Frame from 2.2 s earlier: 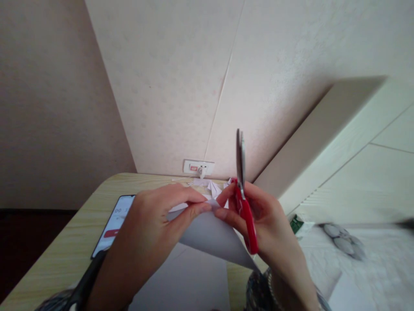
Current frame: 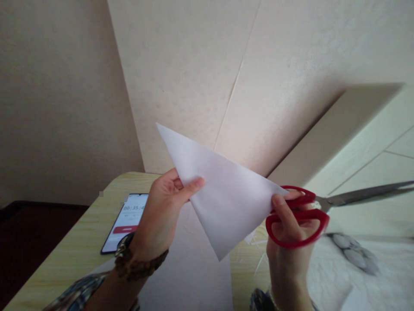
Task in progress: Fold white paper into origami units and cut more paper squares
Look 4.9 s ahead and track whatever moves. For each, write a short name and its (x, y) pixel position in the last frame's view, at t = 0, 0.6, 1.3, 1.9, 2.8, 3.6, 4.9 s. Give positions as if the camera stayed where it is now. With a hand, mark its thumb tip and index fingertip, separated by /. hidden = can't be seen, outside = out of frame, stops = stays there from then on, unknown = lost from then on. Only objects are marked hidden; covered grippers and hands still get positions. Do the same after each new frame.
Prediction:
red-handled scissors: (325, 203) (320, 212) (314, 215) (312, 194) (295, 194) (276, 189) (288, 167)
white folded paper triangle: (223, 192) (220, 205) (225, 214) (230, 201) (207, 222) (192, 196) (233, 150)
left hand: (213, 179)/(207, 172) (194, 167)/(188, 169) (190, 166)/(183, 164) (176, 168)/(179, 183) (193, 181)/(177, 148) (185, 175)/(181, 158) (177, 164)/(153, 143)
right hand: (273, 193)/(282, 199) (272, 203)/(278, 208) (271, 208)/(277, 215) (277, 193)/(281, 195) (249, 203)/(252, 202) (243, 196)/(245, 201) (254, 171)/(258, 177)

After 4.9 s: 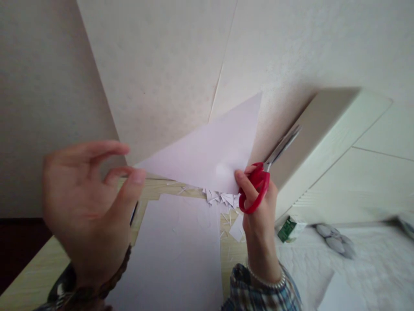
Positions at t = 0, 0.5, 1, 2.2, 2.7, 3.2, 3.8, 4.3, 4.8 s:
red-handled scissors: (267, 166) (234, 172) (216, 198) (199, 209) (199, 210) (198, 211) (197, 211) stops
white folded paper triangle: (217, 151) (155, 152) hidden (129, 143) (128, 144) (126, 144) (125, 143) (117, 147) (115, 146)
left hand: (156, 168)/(128, 148) (192, 180)/(193, 173) unknown
right hand: (237, 171)/(241, 177) (201, 176)/(207, 182) (202, 211)/(200, 224) (192, 227)/(183, 240) (194, 225)/(184, 240) (193, 229)/(183, 243) (195, 227)/(184, 244) (183, 227)/(190, 255) (184, 233)/(192, 256)

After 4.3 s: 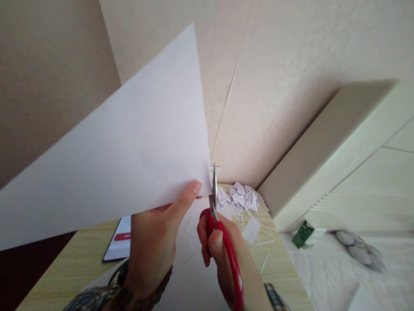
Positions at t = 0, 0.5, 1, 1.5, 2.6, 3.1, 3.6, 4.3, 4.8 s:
red-handled scissors: (214, 213) (214, 213) (216, 215) (225, 220) (230, 212) (232, 211) (282, 184) (274, 177) (289, 174)
white folded paper triangle: (140, 149) (138, 148) (143, 152) (144, 151) hidden (154, 166) (161, 151) (186, 169) (213, 161)
left hand: (200, 181)/(178, 184) (197, 181)/(180, 182) (200, 185)/(193, 190) (199, 187)/(193, 190) unknown
right hand: (205, 229)/(209, 257) (207, 236)/(210, 258) (210, 242)/(207, 254) (222, 244)/(214, 256) (226, 229)/(221, 247) (225, 226)/(220, 251) (254, 192)/(244, 200) (247, 182)/(246, 178) (251, 176)/(256, 193)

